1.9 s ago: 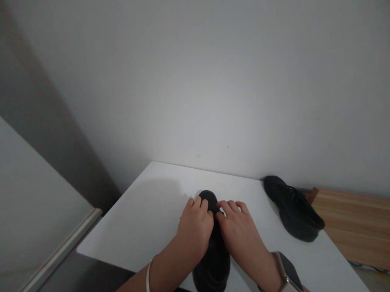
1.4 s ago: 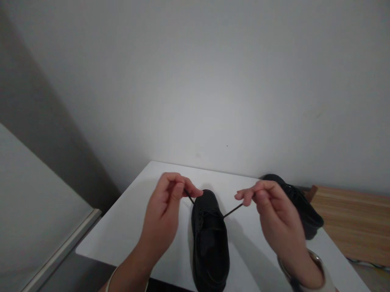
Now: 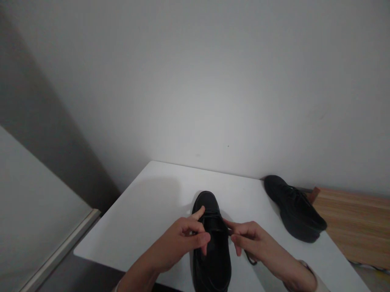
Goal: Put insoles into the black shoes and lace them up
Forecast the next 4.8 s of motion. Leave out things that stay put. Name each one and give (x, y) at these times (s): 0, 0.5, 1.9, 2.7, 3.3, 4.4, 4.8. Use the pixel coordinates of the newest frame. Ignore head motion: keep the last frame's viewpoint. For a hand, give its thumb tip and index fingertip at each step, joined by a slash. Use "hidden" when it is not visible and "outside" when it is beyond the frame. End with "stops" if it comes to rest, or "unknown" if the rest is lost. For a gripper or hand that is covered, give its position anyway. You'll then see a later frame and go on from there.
black shoelace: (213, 221) (214, 222) (210, 217) (212, 220) (212, 221) (217, 222) (220, 225)
left hand: (213, 236)/(207, 255) (208, 223)/(208, 240) (176, 196)/(177, 194) (196, 228)/(202, 230) (196, 228)/(202, 229) (207, 226)/(213, 234) (206, 214)/(210, 220)
right hand: (228, 232)/(241, 259) (227, 226)/(232, 240) (254, 201)/(249, 203) (230, 224)/(229, 230) (229, 227)/(222, 226) (229, 227)/(221, 233) (241, 212)/(238, 218)

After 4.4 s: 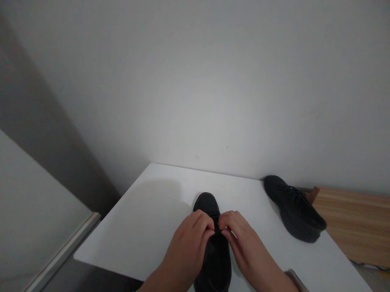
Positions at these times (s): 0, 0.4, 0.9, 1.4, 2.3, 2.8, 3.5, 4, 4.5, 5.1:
left hand: (206, 227)/(212, 235) (205, 215)/(209, 221) (219, 227)/(228, 231) (215, 222)/(225, 216) (219, 230)/(225, 210) (218, 231)/(222, 210) (218, 235)/(221, 230) (205, 224)/(205, 229) (191, 218)/(198, 227) (216, 228)/(216, 217)
right hand: (228, 228)/(220, 233) (238, 213)/(236, 218) (218, 224)/(214, 229) (220, 231)/(213, 218) (218, 228)/(220, 235) (215, 222)/(218, 235) (223, 222)/(213, 215) (219, 218)/(217, 223) (235, 221)/(231, 226) (225, 223)/(222, 230)

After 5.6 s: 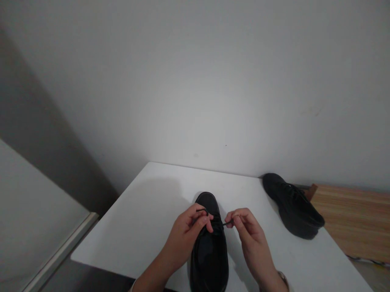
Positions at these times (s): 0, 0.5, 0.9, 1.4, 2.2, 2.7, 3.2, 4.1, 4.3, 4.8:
black lace-up shoe: (209, 243) (209, 243) (209, 243) (209, 243) (209, 243) (209, 243) (209, 243) (254, 210) (264, 203) (265, 202)
black shoelace: (215, 222) (219, 224) (218, 222) (218, 227) (214, 217) (214, 222) (257, 196) stops
left hand: (210, 215)/(210, 221) (215, 224)/(214, 217) (218, 228)/(222, 235) (213, 225)/(217, 229) (211, 226)/(219, 230) (206, 225)/(206, 232) (178, 224)/(179, 222) (176, 246)/(172, 225) stops
right hand: (234, 215)/(230, 221) (231, 220)/(228, 225) (222, 227)/(217, 224) (232, 234)/(228, 239) (216, 222)/(211, 223) (222, 224)/(218, 226) (230, 236)/(226, 228) (260, 230)/(265, 227) (270, 220)/(275, 216) (273, 220)/(280, 218)

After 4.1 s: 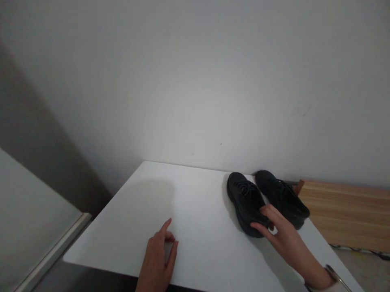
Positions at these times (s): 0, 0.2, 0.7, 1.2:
black lace-up shoe: (247, 204) (257, 197) (258, 197) (258, 200)
left hand: (173, 243)/(169, 222) (173, 244)/(170, 222) (174, 242)/(171, 223) (176, 240)/(180, 226)
right hand: (253, 223)/(257, 219) (262, 213)/(267, 209) (264, 213)/(271, 211) (252, 249)/(256, 233)

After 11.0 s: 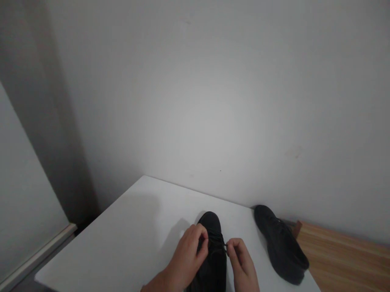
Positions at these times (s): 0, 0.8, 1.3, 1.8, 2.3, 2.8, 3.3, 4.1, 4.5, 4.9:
black shoelace: (215, 243) (216, 243) (215, 242) (215, 246) (212, 240) (211, 237) (211, 236) stops
left hand: (204, 241)/(208, 244) (209, 236)/(206, 232) (202, 236)/(207, 235) (204, 232)/(206, 244) (206, 239)/(202, 238) (203, 231)/(201, 229) (206, 226)/(201, 224) (199, 215)/(200, 221) (201, 215)/(195, 226) (201, 213)/(196, 224)
right hand: (229, 243)/(227, 251) (233, 244)/(233, 247) (235, 245)/(238, 247) (243, 250)/(235, 256) (216, 240)/(221, 242) (220, 225)/(222, 231) (229, 223)/(226, 218) (224, 225)/(223, 221) (225, 226)/(225, 227) (234, 220)/(233, 219)

